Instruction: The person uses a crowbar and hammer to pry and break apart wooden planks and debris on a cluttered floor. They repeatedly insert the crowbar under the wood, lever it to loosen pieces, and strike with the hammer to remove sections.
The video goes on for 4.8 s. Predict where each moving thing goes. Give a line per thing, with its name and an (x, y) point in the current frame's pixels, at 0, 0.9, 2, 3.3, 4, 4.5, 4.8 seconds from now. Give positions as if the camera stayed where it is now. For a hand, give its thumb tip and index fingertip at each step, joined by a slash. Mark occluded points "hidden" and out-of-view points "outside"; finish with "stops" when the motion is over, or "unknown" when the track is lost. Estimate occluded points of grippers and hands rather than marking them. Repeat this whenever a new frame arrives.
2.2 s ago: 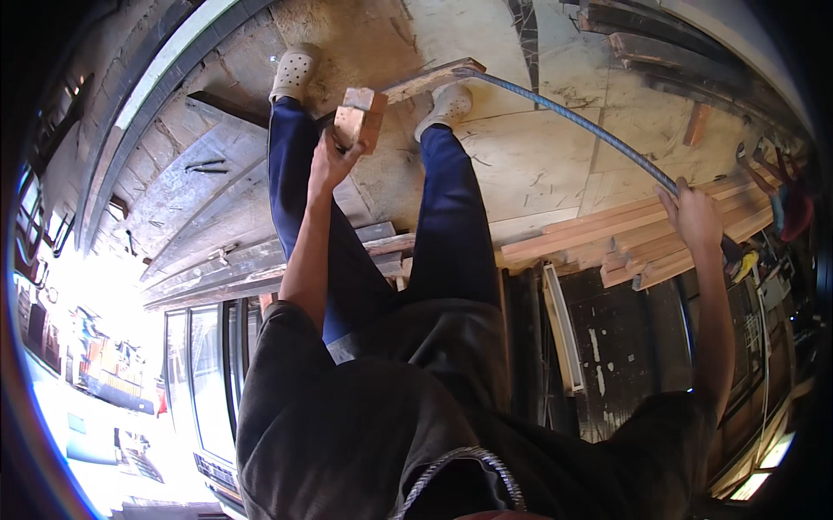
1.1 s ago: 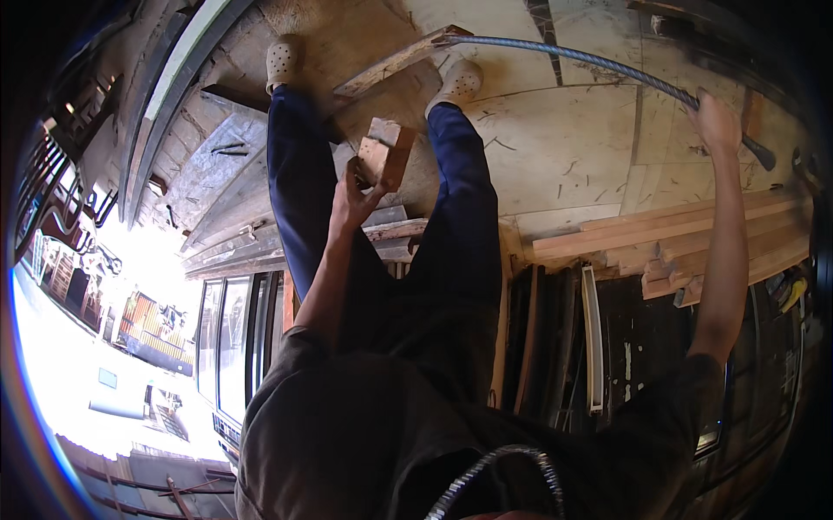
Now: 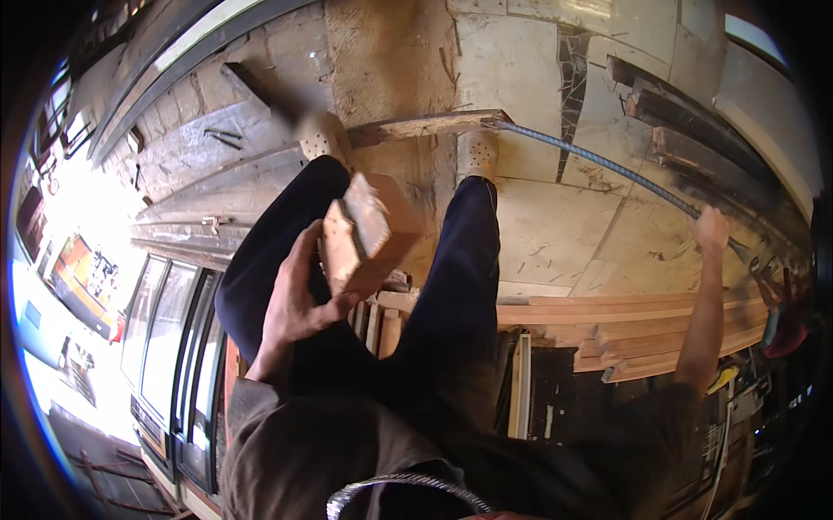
blue-grey rebar crowbar: (630, 174) (629, 164) (513, 280) (513, 286) (511, 298) (413, 286) (363, 255)
thick reddish wooden block: (368, 235) (400, 240) (455, 108) (448, 110) stops
left hand: (358, 304)/(322, 228) (393, 290)/(355, 230) (439, 126)/(432, 92) (462, 270)/(441, 241) (471, 342)/(459, 318) (341, 379)/(362, 353) (310, 361)/(295, 349)
right hand: (691, 215)/(701, 206) (693, 221)/(704, 207) (522, 378)/(524, 393) (512, 364)/(505, 385) (512, 360)/(505, 381) (383, 330)/(371, 343) (322, 290)/(316, 301)

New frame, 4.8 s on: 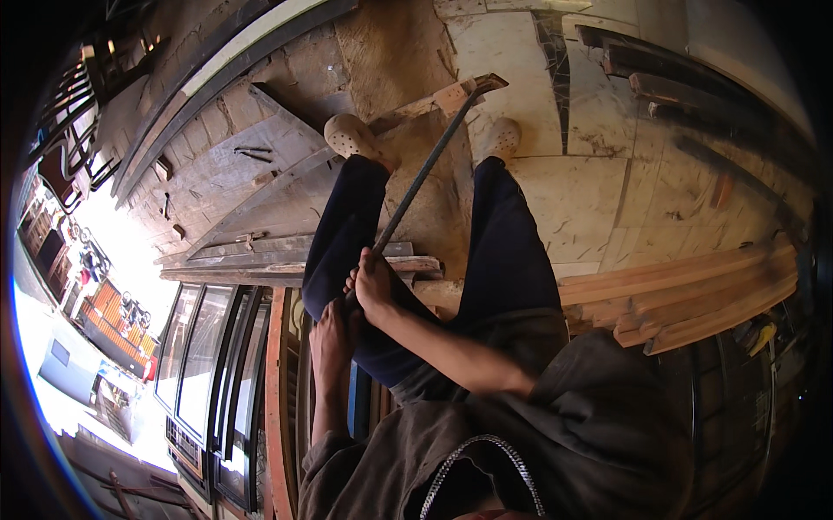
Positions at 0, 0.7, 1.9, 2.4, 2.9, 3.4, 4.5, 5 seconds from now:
blue-grey rebar crowbar: (401, 212) (360, 190) (355, 168) (367, 184) (341, 216) (386, 206) (387, 197) (384, 194)
left hand: (355, 313)/(340, 306) (312, 249)/(307, 255) (304, 218)/(299, 214) (312, 245)/(304, 243) (284, 309)/(278, 309) (334, 321)/(335, 297) (334, 310)/(331, 285) (331, 302)/(328, 275)
right hand: (365, 248)/(360, 260) (381, 182)/(354, 192) (361, 161)/(344, 172) (371, 190)/(349, 199) (332, 233)/(314, 249) (399, 204)/(382, 219) (403, 193)/(384, 209) (403, 186)/(383, 201)

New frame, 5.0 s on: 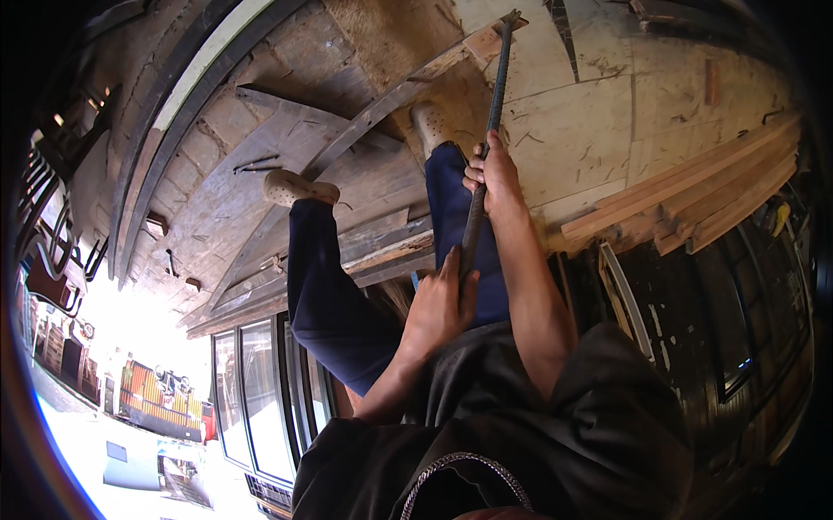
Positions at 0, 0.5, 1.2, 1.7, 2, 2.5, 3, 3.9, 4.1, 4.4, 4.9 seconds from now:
blue-grey rebar crowbar: (489, 140) (436, 132) (417, 135) (421, 114) (465, 124) (491, 175) (461, 224) (445, 214) (438, 204) stops
left hand: (473, 278)/(454, 249) (388, 239)/(379, 220) (372, 217)/(356, 222) (357, 199)/(352, 195) (400, 219)/(387, 216) (471, 312)/(458, 315) (497, 345)/(501, 352) (464, 344)/(455, 348) (451, 323)/(440, 328) (437, 319)/(425, 322) (445, 323)/(434, 326)
right hand: (494, 132)/(479, 152) (419, 134)/(415, 155) (406, 136)/(403, 147) (418, 102)/(415, 114) (470, 107)/(464, 125) (490, 165)/(489, 183) (465, 220)/(470, 233) (453, 216)/(450, 236) (446, 197)/(440, 216) (444, 193)/(434, 212) (452, 191)/(442, 210)

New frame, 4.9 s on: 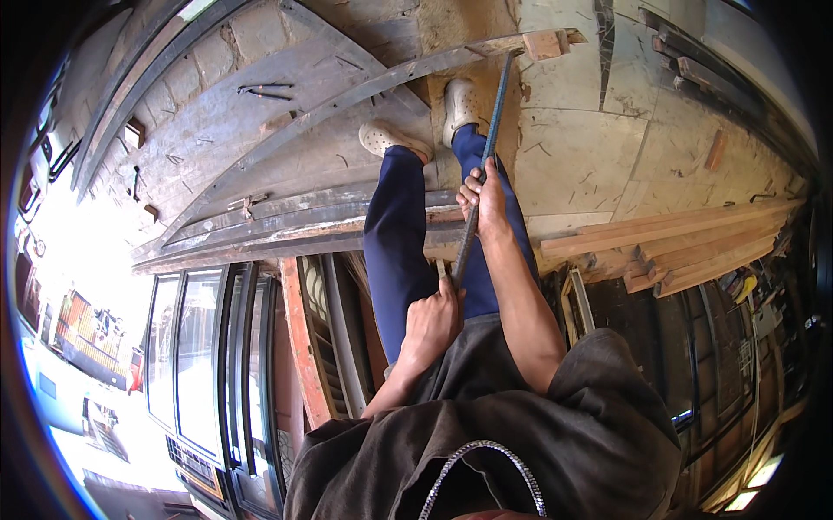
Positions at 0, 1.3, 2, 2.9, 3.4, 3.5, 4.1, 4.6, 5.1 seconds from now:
blue-grey rebar crowbar: (485, 162) (334, 230) (313, 247) (170, 254) (156, 226) (154, 221) (180, 152) (157, 157) (128, 211)
thick reddish wooden block: (545, 44) (475, 50) (286, 64) stops
claw hammer with orange and black handle: (135, 183) (135, 183) (135, 183) (135, 183) (135, 183) (135, 183) (135, 180) (134, 191) (117, 248)
left hand: (461, 294)/(445, 296) (362, 314)/(367, 325) (341, 262)/(352, 271) (181, 269)/(181, 273) (152, 241)/(159, 241) (146, 236)/(153, 235) (102, 230)/(103, 223) (92, 208)/(88, 201) (103, 206)/(94, 202)
right hand: (490, 160)/(476, 176) (460, 68)/(476, 27) unknown

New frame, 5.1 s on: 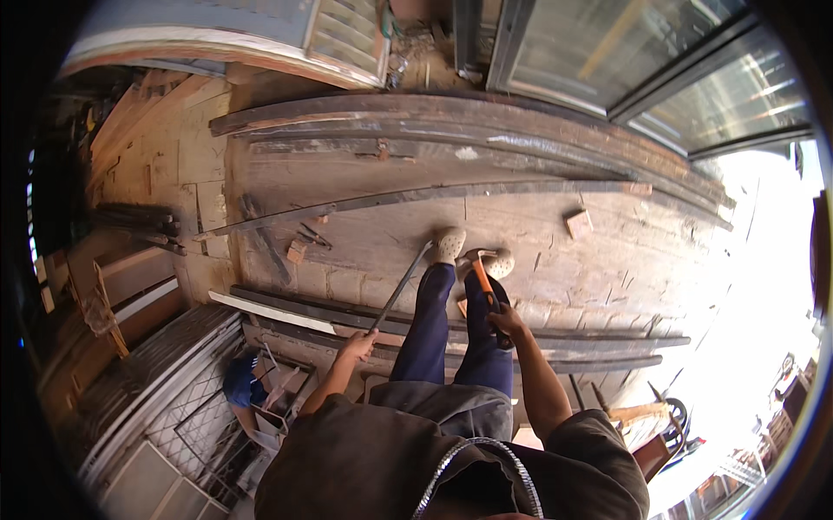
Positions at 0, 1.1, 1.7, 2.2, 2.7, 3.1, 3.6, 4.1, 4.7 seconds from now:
blue-grey rebar crowbar: (396, 294) (287, 335) (197, 265) (160, 242) (144, 227) (122, 198) (121, 236) (194, 229) (224, 210)
claw hammer with orange and black handle: (488, 291) hidden (198, 110) (145, 180) (151, 229) (154, 212) (159, 233) (201, 263) (208, 264)
left hand: (373, 332)/(373, 346) (298, 341)/(304, 344) (198, 269)/(207, 263) (161, 243)/(170, 245) (130, 222)/(135, 222) (94, 202)/(105, 196) (111, 227)/(113, 221) (200, 236)/(196, 229) (242, 223)/(242, 211)
right hand: (487, 314)/(491, 311) (312, 217)/(323, 218) (192, 121)/(195, 119) (145, 179)/(146, 175) (151, 226)/(152, 223) (152, 207)/(151, 207) (154, 227)/(155, 225) (201, 262)/(198, 261) (209, 263)/(205, 265)

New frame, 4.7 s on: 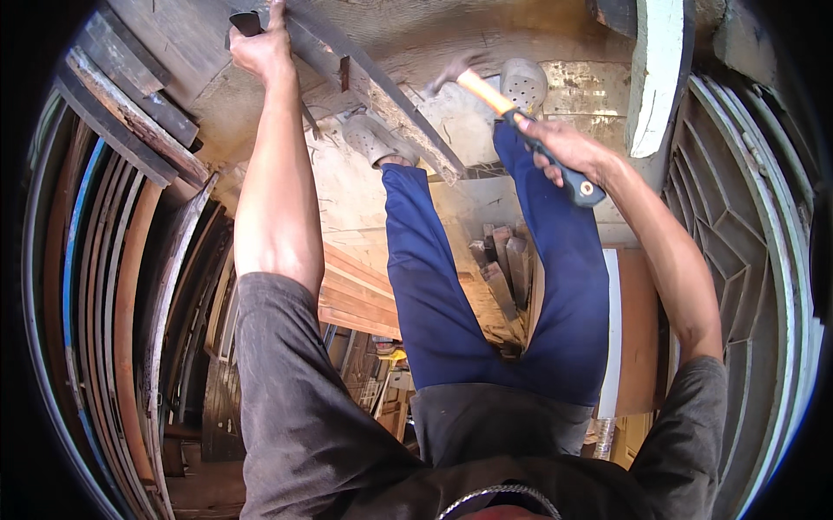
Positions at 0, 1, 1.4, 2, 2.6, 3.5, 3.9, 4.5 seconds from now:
blue-grey rebar crowbar: (284, 81) (260, 39) (262, 37) (275, 73) (268, 189) (279, 375) (332, 441) (403, 427)
claw hammer with orange and black handle: (517, 118) (526, 80) (522, 107) (494, 165) (501, 220) (402, 286) (402, 308) (412, 297)
left hand: outside/(256, 20) (271, 8)/(265, 25) (274, 5)/(268, 24) (275, 9)/(268, 34) (257, 168)/(273, 173) (310, 424)/(313, 422) (374, 504)/(371, 490) outside
right hand: (522, 121)/(534, 144) (518, 94)/(516, 117) (511, 125)/(509, 150) (500, 169)/(500, 195) (499, 231)/(501, 249) (387, 299)/(407, 297) (388, 321)/(399, 320) (405, 317)/(419, 311)

